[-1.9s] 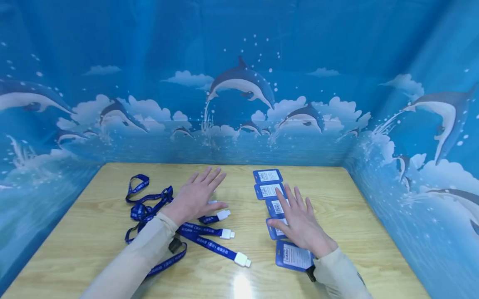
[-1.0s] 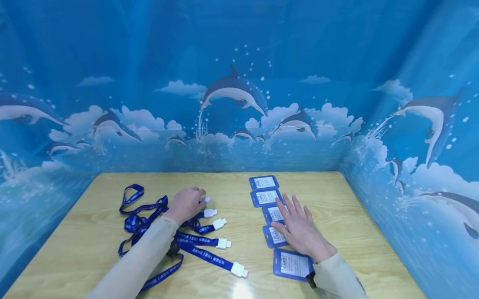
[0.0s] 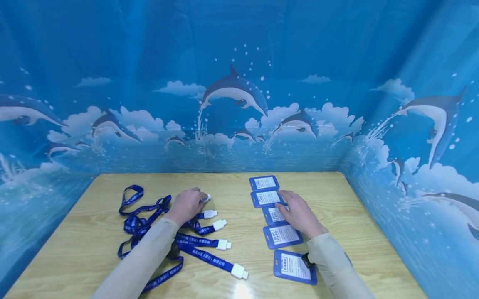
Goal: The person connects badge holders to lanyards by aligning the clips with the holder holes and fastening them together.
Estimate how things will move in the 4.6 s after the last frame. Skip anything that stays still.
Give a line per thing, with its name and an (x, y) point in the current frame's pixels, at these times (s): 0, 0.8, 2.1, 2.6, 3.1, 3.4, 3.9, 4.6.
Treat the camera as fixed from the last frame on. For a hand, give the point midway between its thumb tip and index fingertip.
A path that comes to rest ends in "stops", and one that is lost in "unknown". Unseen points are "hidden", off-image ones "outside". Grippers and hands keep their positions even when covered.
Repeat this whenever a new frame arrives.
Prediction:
blue badge holder: (264, 183) (264, 182) (261, 183) (259, 184) (258, 186) stops
blue lanyard with white clip: (146, 208) (147, 208) (150, 208) (152, 208) (156, 207) (159, 207) (168, 204) (172, 200)
left hand: (205, 201) (210, 198) (215, 189) (220, 188) (226, 190) (228, 190) (232, 192) (236, 194)
right hand: (276, 198) (273, 185) (271, 187) (269, 188) (268, 189) stops

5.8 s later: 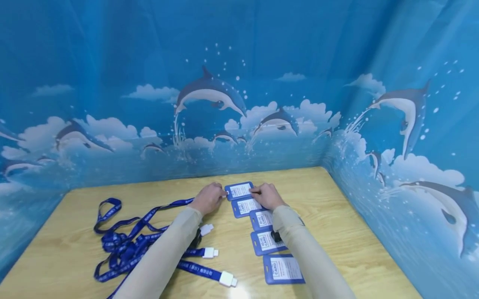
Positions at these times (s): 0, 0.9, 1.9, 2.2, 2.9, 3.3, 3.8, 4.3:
blue lanyard with white clip: (182, 225) (182, 225) (189, 224) (190, 224) (192, 224) (192, 217) (139, 227) (144, 224)
left hand: (225, 196) (214, 184) (195, 224) (196, 225) (196, 225) (199, 217) (203, 210) (207, 209)
right hand: (250, 192) (257, 188) (259, 203) stops

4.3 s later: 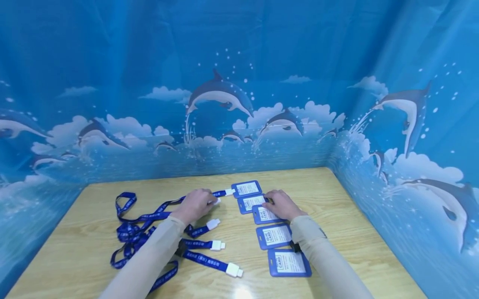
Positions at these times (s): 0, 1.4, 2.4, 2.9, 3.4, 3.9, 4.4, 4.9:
blue lanyard with white clip: (157, 216) (168, 216) (172, 216) stops
blue lanyard with white clip: (198, 232) (198, 232) (198, 232) (198, 232) (198, 232) (198, 232) (165, 229) (165, 228)
left hand: (215, 205) (227, 210) (232, 211) (233, 210) (231, 204) (216, 215) (216, 227) (217, 225)
right hand: (263, 200) (259, 201) (260, 197) (261, 197) (262, 196) (270, 208) (273, 216) (272, 216)

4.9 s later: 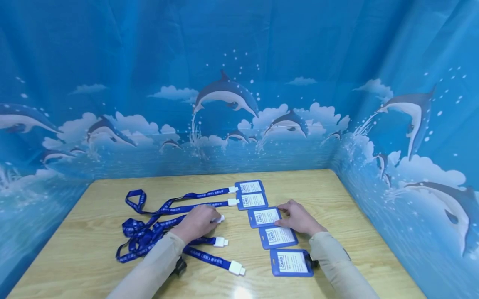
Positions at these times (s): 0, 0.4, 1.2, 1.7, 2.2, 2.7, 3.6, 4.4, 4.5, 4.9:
blue badge holder: (265, 217) (263, 217) (256, 218) (254, 217) (254, 217) stops
blue lanyard with white clip: (198, 240) (198, 240) (198, 240) (198, 240) (198, 240) (198, 240) (198, 240) (156, 238) stops
left hand: (220, 223) (223, 221) (230, 223) (234, 223) (235, 222) (237, 220) (234, 214) (219, 247) (220, 247) (222, 245)
right hand: (275, 216) (273, 215) (266, 216) (263, 216) (262, 218) (262, 216) (264, 214) (281, 224) (282, 226) (285, 233)

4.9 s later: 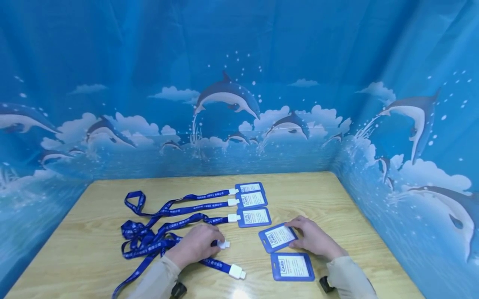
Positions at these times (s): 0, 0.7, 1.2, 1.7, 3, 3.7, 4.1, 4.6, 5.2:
blue badge holder: (278, 237) (275, 235) (270, 234) (265, 234) (259, 235) stops
blue lanyard with white clip: (157, 247) (156, 248) (158, 247) (159, 247) (161, 246) (163, 246) (163, 246) (168, 245) (169, 246)
left hand: (223, 247) (228, 239) (232, 237) (233, 237) (234, 241) (236, 241) (236, 241) (238, 240) (240, 240)
right hand: (286, 236) (282, 233) (276, 232) (272, 233) (266, 233) stops

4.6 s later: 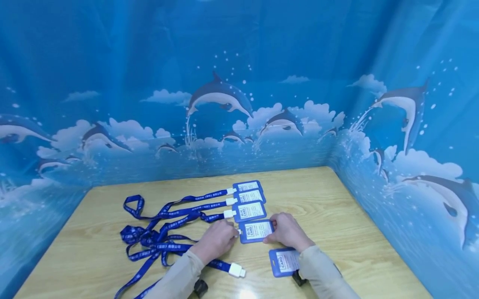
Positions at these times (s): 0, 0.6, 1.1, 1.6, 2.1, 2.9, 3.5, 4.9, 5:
blue badge holder: (289, 262) (289, 262) (289, 262) (290, 262) (288, 261) (280, 258) (272, 255) (264, 255) (263, 255)
blue lanyard with white clip: (213, 263) (213, 263) (213, 263) (151, 262) (151, 262) (151, 262) (151, 262) (156, 261) (157, 261)
left hand: (237, 238) (238, 238) (239, 261) (233, 274) (234, 273) (237, 267) (238, 261) (245, 264) (247, 263)
right hand: (266, 232) (266, 232) (278, 237) (292, 262) (294, 263) (286, 260) (278, 257) (269, 256) (269, 256)

